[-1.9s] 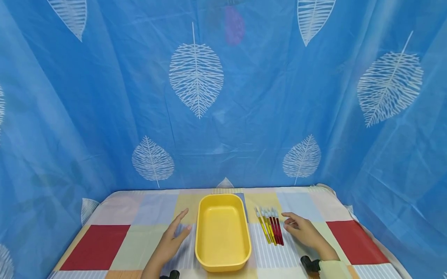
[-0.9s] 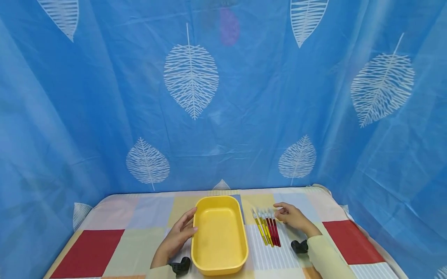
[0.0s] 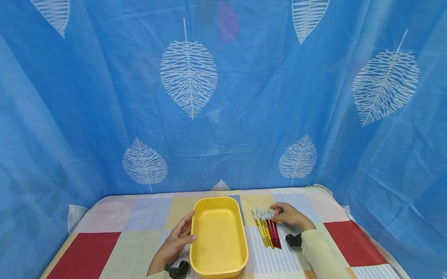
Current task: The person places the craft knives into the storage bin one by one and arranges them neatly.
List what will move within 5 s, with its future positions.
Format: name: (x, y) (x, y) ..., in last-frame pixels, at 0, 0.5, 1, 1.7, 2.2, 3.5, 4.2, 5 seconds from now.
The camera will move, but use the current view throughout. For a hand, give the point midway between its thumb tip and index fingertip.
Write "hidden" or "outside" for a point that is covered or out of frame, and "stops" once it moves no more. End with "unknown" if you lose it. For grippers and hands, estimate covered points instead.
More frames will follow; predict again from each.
red craft knife: (277, 231) (279, 232) (280, 230) (277, 228) (271, 225) (245, 223) (232, 227) (221, 226)
right hand: (274, 216) (274, 216) (276, 212) (272, 208) (264, 204) (242, 202) (230, 206) (219, 206)

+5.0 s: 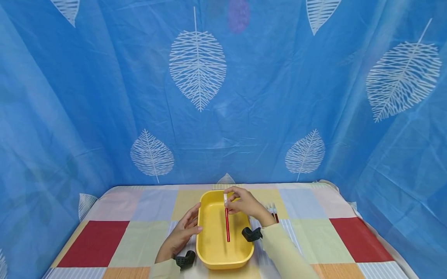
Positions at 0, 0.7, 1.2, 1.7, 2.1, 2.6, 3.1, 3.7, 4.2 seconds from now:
red craft knife: (227, 219) (219, 221) (215, 221) (212, 222) (210, 224) (208, 227) stops
right hand: (225, 200) (217, 203) (213, 204) (210, 206) (209, 207) (206, 212) (206, 213) (208, 213) (210, 207)

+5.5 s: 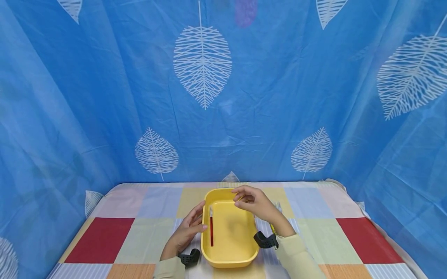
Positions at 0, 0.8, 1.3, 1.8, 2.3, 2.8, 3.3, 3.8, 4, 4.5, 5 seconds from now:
red craft knife: (284, 225) (284, 225) (284, 225) (284, 225) (284, 225) (284, 225) (284, 225) (285, 223) (284, 223) (284, 221) (281, 215)
right hand: (235, 199) (254, 199) (263, 196) (271, 195) (279, 199) (282, 205) (284, 211) (284, 215) (284, 215) (283, 213) (279, 205)

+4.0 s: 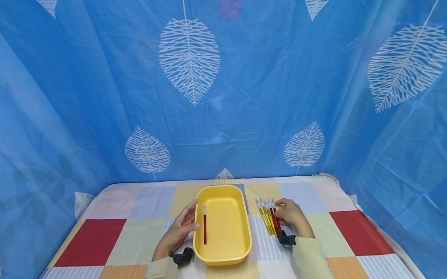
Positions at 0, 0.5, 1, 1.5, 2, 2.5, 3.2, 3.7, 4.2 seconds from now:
red craft knife: (277, 219) (277, 217) (274, 211) (270, 208) (263, 207) (259, 206) (249, 208) (243, 210) (237, 210)
right hand: (277, 211) (276, 208) (273, 201) (269, 196) (263, 195) (258, 194) (248, 197) (241, 199) (235, 199)

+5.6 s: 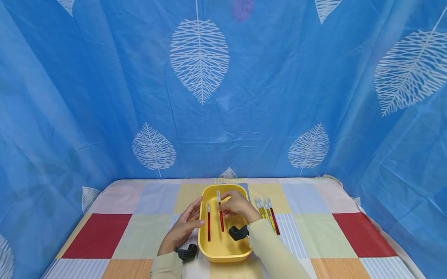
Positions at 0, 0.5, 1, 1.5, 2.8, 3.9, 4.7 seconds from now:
red craft knife: (221, 212) (216, 215) (214, 219) (212, 222) stops
right hand: (219, 205) (215, 209) (214, 214) (213, 214) (213, 204) (229, 193) (252, 192)

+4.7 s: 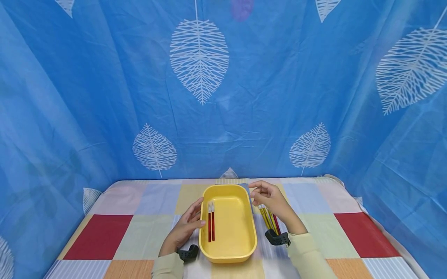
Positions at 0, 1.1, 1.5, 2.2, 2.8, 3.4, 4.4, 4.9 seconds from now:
right hand: (252, 192) (270, 195) (272, 199) (271, 203) (270, 204) (272, 202) (272, 198) (266, 197)

